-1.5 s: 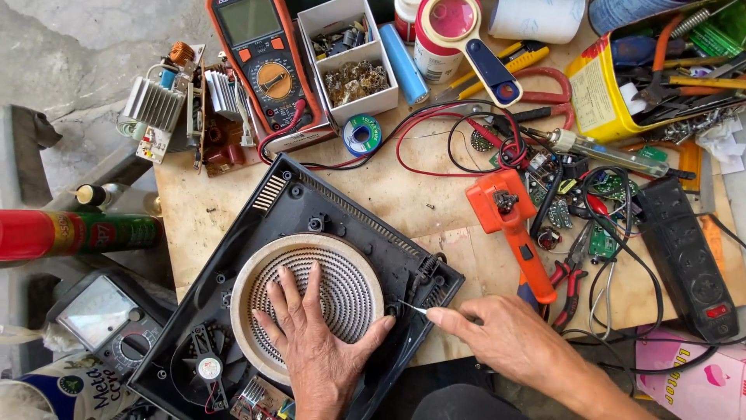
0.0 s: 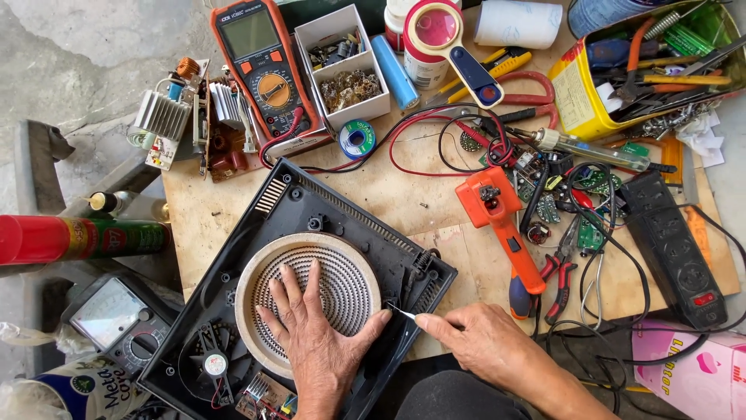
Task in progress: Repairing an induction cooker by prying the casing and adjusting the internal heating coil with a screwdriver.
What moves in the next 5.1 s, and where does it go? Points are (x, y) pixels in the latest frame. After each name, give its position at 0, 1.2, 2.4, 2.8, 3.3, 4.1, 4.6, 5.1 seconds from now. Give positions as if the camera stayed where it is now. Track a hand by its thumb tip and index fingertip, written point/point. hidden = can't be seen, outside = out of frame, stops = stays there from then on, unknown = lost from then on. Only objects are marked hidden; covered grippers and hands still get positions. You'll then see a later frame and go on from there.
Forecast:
open black induction cooker with round heating coil: (298, 303) (311, 352) (323, 346) (318, 329) (321, 321) (320, 314) stops
green-handled utility knife: (424, 321) (445, 319) (460, 310) (436, 303) (414, 289) (415, 288) (415, 285) (409, 291)
left hand: (390, 318)/(313, 267) (202, 350)/(201, 335) (398, 325)/(381, 272) (398, 316)/(381, 265) (400, 315)/(376, 266) (399, 313)/(370, 270) (399, 312)/(369, 265) (380, 270)/(373, 269)
right hand: (423, 320)/(466, 352) (434, 338)/(441, 354) (451, 334)/(451, 315) (434, 321)/(421, 298) (429, 294)/(413, 279) (421, 298)/(425, 293) (430, 298)/(422, 299) (421, 304)/(414, 295)

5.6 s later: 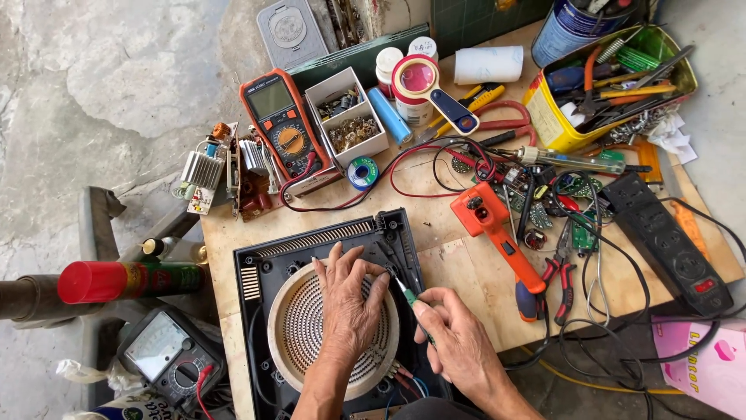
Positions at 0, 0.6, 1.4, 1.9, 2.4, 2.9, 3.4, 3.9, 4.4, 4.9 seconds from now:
green-handled utility knife: (413, 301) (405, 305) (416, 292) (422, 293) (418, 288) (416, 284) (418, 288) (415, 289) (419, 296) (419, 296)
left hand: (386, 279)/(383, 282) (384, 280)/(380, 283) (383, 279)/(379, 280) (382, 280)/(377, 281) (381, 279)/(376, 280) (381, 277)/(375, 277) (402, 305)/(374, 276) (406, 320)/(379, 276) stops
right hand: (423, 312)/(418, 308) (411, 311)/(411, 342) (427, 299)/(431, 319) (425, 299)/(435, 308) (422, 300)/(436, 305) (427, 293)/(427, 306) (426, 294)/(430, 309) (425, 295)/(426, 307) (423, 303)/(431, 309) (424, 304)/(430, 310)

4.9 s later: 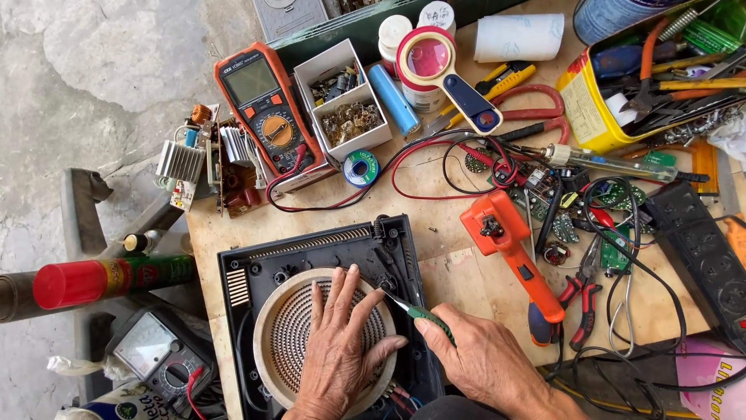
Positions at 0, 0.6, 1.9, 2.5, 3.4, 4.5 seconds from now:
open black induction cooker with round heating coil: (325, 336) (326, 338) (328, 338) (326, 336) (324, 341) (325, 354)
green-handled utility knife: (423, 315) (414, 304) (416, 294) (416, 285) (407, 311) (405, 323)
right hand: (428, 327)/(436, 330) (417, 312)/(437, 326) (428, 300)/(451, 329) (419, 287)/(451, 302) (421, 318)/(417, 355) (410, 335)/(415, 374)

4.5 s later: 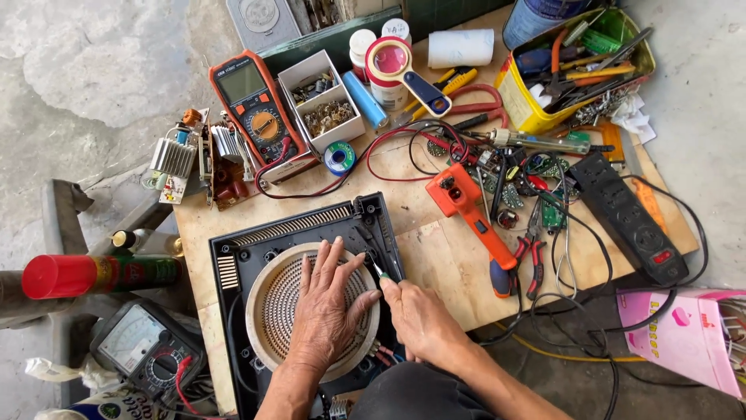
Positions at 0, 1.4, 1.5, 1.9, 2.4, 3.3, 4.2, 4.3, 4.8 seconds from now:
open black induction cooker with round heating coil: (312, 313) (316, 321) (316, 321) (318, 334) (328, 342) (328, 371) (331, 356) (330, 355) (329, 349)
green-handled utility knife: (384, 276) (387, 284) (389, 282) (482, 301) outside (442, 374) (449, 372) (457, 365) (438, 297)
left hand: (378, 295)/(359, 259) (373, 290)/(362, 258) (374, 289)/(363, 257) (376, 278)/(369, 250) (382, 271)/(377, 269) (405, 291)/(403, 283) (408, 307)/(409, 292) (408, 309)/(406, 293) (411, 298)/(404, 294)
right hand: (388, 285)/(395, 321) (382, 294)/(402, 317) (389, 297)/(402, 318) (499, 319)/(488, 356) outside (419, 386)/(425, 392) (428, 380)/(434, 387) (437, 368)/(440, 375) (437, 315)/(444, 305)

